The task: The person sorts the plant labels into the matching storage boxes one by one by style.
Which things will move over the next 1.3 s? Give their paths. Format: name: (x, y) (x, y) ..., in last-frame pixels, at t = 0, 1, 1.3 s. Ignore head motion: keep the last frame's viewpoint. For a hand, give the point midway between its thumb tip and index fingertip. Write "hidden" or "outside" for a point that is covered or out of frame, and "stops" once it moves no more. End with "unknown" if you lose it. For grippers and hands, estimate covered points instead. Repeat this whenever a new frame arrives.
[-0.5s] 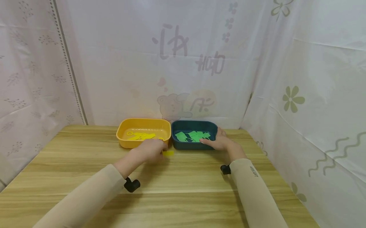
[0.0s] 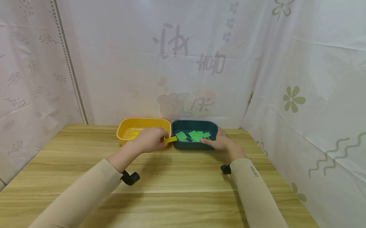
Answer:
yellow plastic plant label: (170, 139) (166, 119) (161, 116)
left hand: (173, 143) (167, 122) (163, 119)

